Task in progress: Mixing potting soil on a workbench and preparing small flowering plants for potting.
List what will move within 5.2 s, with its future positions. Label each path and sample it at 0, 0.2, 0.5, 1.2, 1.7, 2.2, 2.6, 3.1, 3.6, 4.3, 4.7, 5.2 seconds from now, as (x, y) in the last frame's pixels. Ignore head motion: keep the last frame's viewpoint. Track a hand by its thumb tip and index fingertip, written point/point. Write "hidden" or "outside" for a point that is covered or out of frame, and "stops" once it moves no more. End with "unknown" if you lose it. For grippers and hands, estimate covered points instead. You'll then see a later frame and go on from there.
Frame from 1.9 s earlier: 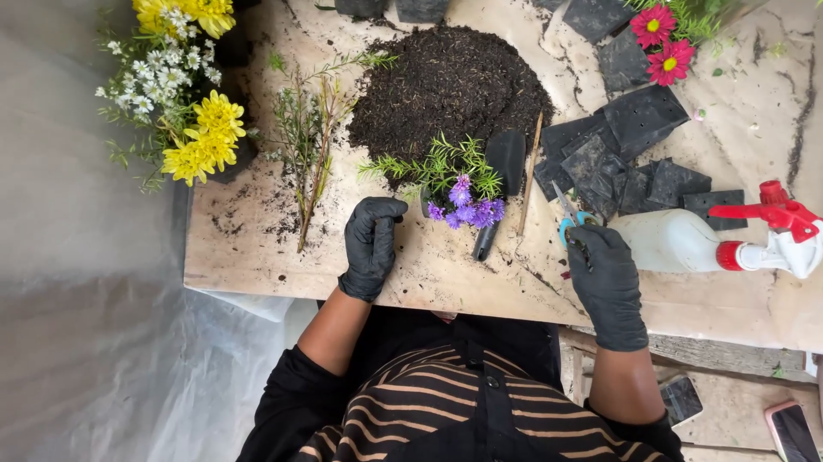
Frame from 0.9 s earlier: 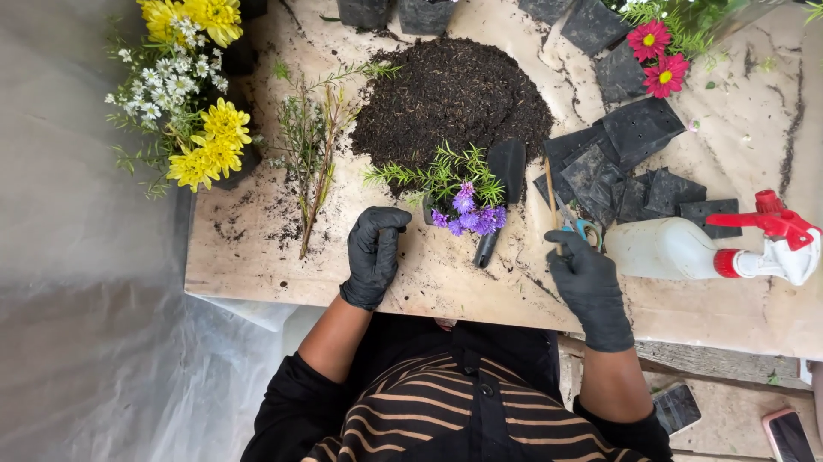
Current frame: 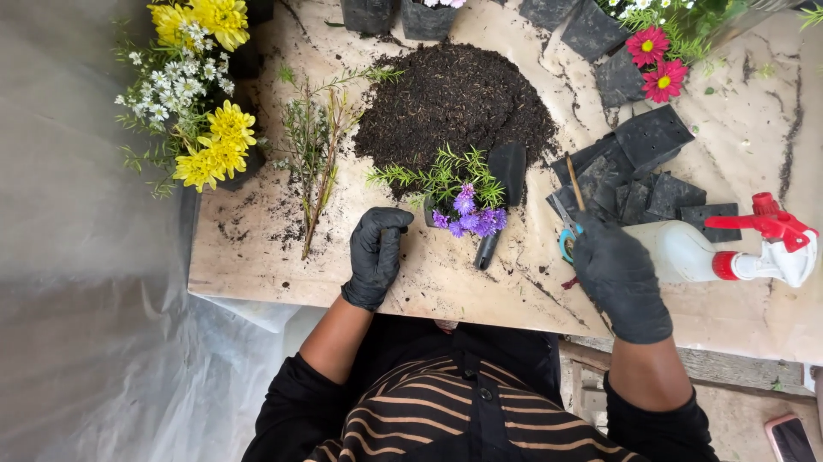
thin wooden stick: (580, 203) (546, 208) (546, 208) (546, 208) (546, 208) (546, 208) (546, 208) (546, 208) (546, 208) (546, 208) (546, 208) hidden
black hand trowel: (502, 199) (502, 199) (502, 199) (502, 199) (502, 199) (502, 199) (504, 200) (549, 202) (577, 209) (562, 167) (573, 179) (556, 181)
right hand: (576, 238)/(577, 216) (537, 251)/(541, 224) (567, 189)/(590, 149) (551, 173)/(575, 148) (565, 181)/(582, 163) (544, 207)/(545, 194) (494, 239)/(498, 232) (552, 248)/(571, 225) (564, 246)/(583, 217) (556, 206)/(574, 178) (556, 217)/(582, 188) (549, 223)/(564, 187)

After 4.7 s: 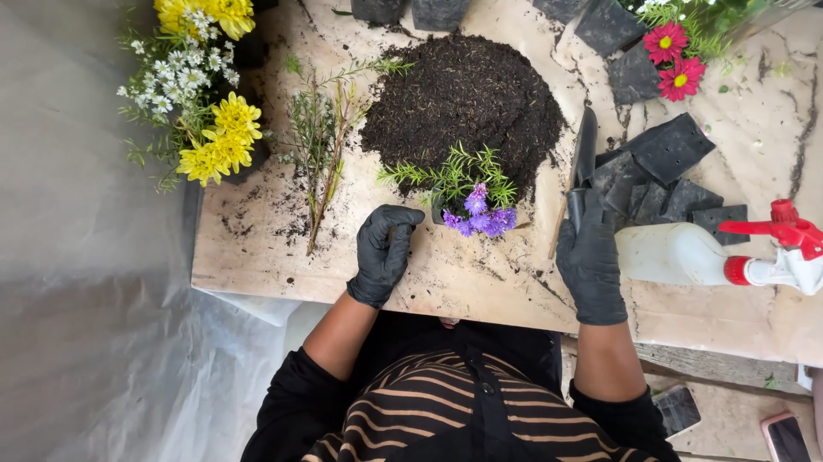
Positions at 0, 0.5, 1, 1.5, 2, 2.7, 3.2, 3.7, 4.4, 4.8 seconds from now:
black hand trowel: (581, 177) (563, 178) stops
left hand: (402, 220)/(416, 217) (399, 220)/(414, 216) (401, 220)/(414, 216) (400, 220)/(413, 216) (403, 224)/(415, 216) (437, 218)/(439, 197) (442, 226)/(438, 188) (456, 233)/(447, 171) (458, 236)/(460, 173) (455, 238)/(460, 175)
right hand: (563, 216)/(590, 187) (555, 221)/(572, 185) (517, 231)/(524, 234) (531, 252)/(538, 243) (596, 248)/(574, 233) (477, 236)/(482, 185) (491, 208)/(480, 177) (496, 183)/(469, 175) (504, 167)/(457, 179) (495, 164)/(455, 180)

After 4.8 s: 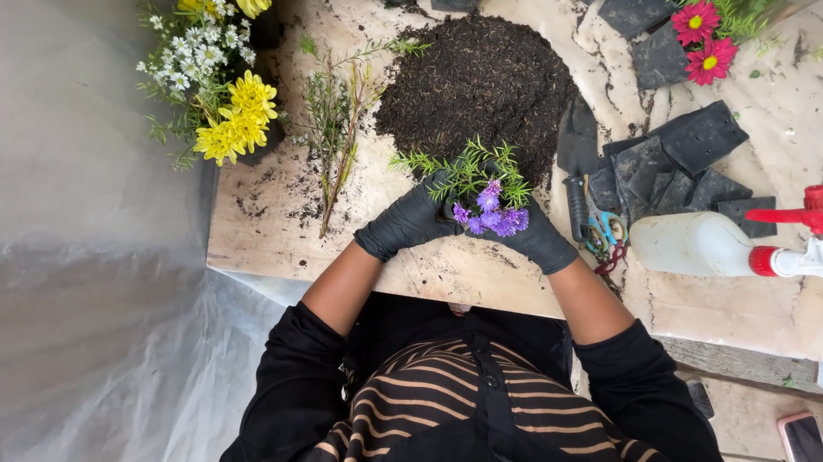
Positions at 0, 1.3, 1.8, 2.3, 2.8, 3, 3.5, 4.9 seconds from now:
left hand: (465, 227)/(471, 162) (482, 221)/(475, 159) (481, 222)/(474, 167) (463, 223)/(457, 171) (466, 230)/(461, 169) (474, 230)/(468, 160) (465, 220)/(462, 167) (438, 215)/(455, 173)
right hand: (508, 153)/(466, 169) (493, 177)/(466, 168) (516, 162)/(476, 164) (515, 162)/(474, 165) (515, 165)/(476, 166) (516, 169)/(477, 169) (509, 174)/(472, 172) (497, 183)/(468, 174)

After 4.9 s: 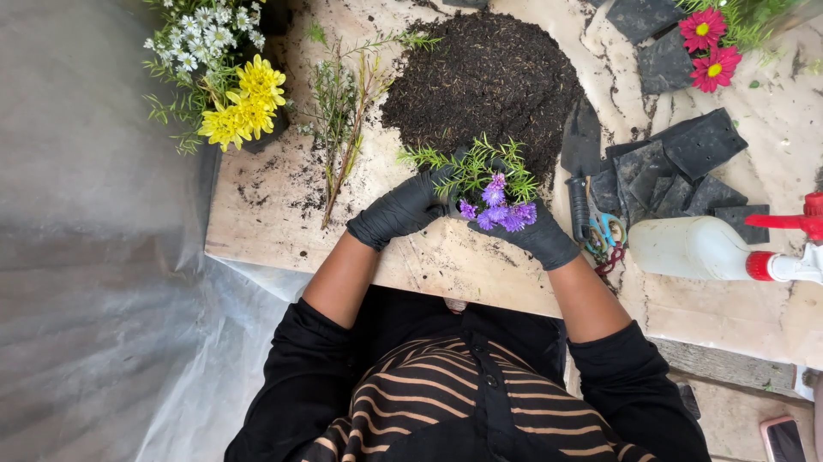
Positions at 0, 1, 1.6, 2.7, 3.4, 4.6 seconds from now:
left hand: (444, 211)/(464, 170) (449, 220)/(456, 174) (460, 219)/(467, 176) (452, 230)/(456, 188) (443, 236)/(453, 197) (440, 241)/(449, 203)
right hand: (504, 183)/(474, 172) (496, 190)/(472, 171) (490, 195)/(471, 172) (483, 206)/(474, 172) (485, 201)/(476, 168) (496, 189)/(477, 168)

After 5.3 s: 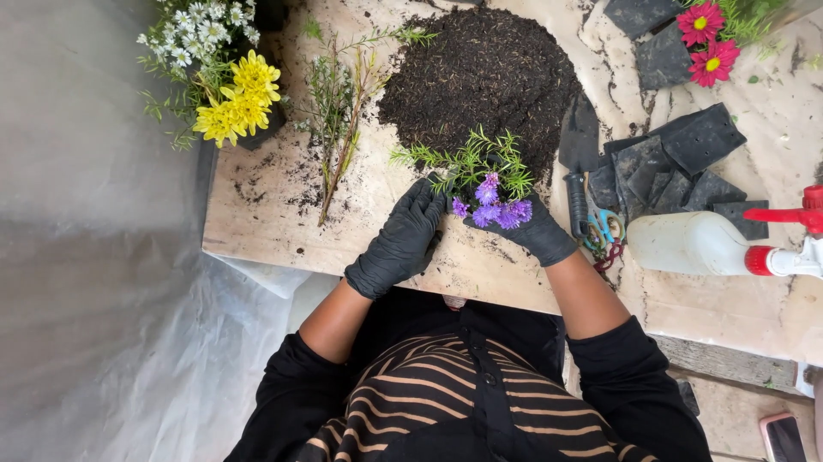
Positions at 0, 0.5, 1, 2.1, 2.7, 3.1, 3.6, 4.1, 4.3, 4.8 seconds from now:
left hand: (440, 234)/(446, 192) (447, 236)/(449, 191) (473, 226)/(466, 166) (470, 214)/(466, 164) (473, 213)/(466, 159) (475, 217)/(465, 162) (476, 217)/(458, 148) (477, 218)/(472, 165) (480, 220)/(477, 164) (482, 219)/(474, 155)
right hand: (500, 179)/(475, 165) (502, 171)/(475, 161) (503, 168)/(474, 161) (471, 213)/(472, 164) (503, 165)/(476, 151) (503, 166)/(471, 158) (501, 170)/(472, 160) (507, 163)/(471, 164) (504, 167)/(471, 163) (494, 185)/(472, 162)

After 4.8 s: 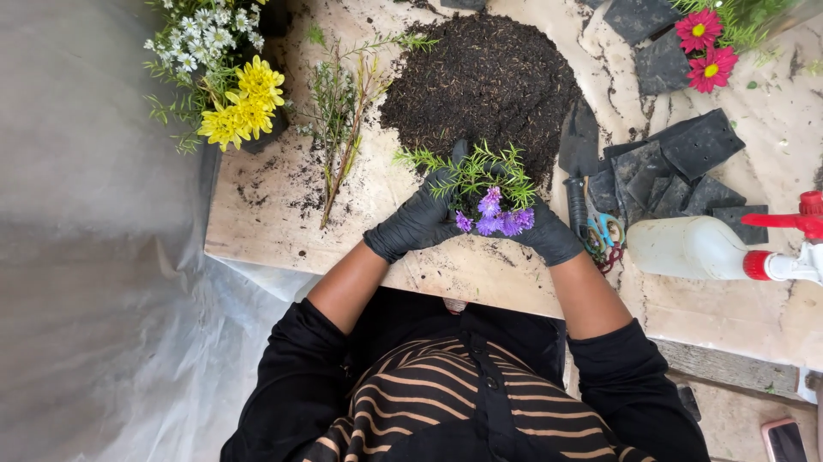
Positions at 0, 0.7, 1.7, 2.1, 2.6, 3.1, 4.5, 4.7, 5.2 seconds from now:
left hand: (481, 221)/(474, 159) (480, 229)/(474, 163) (475, 230)/(461, 155) (469, 226)/(464, 158) (467, 219)/(471, 173) (469, 219)/(471, 173) (472, 227)/(474, 166) (462, 237)/(462, 174) (464, 222)/(462, 167)
right hand: (493, 189)/(472, 165) (483, 215)/(475, 168) (520, 174)/(485, 167) (528, 161)/(487, 164) (511, 157)/(474, 165) (509, 162)/(473, 163) (510, 163)/(466, 168) (513, 177)/(468, 174) (502, 183)/(463, 167)

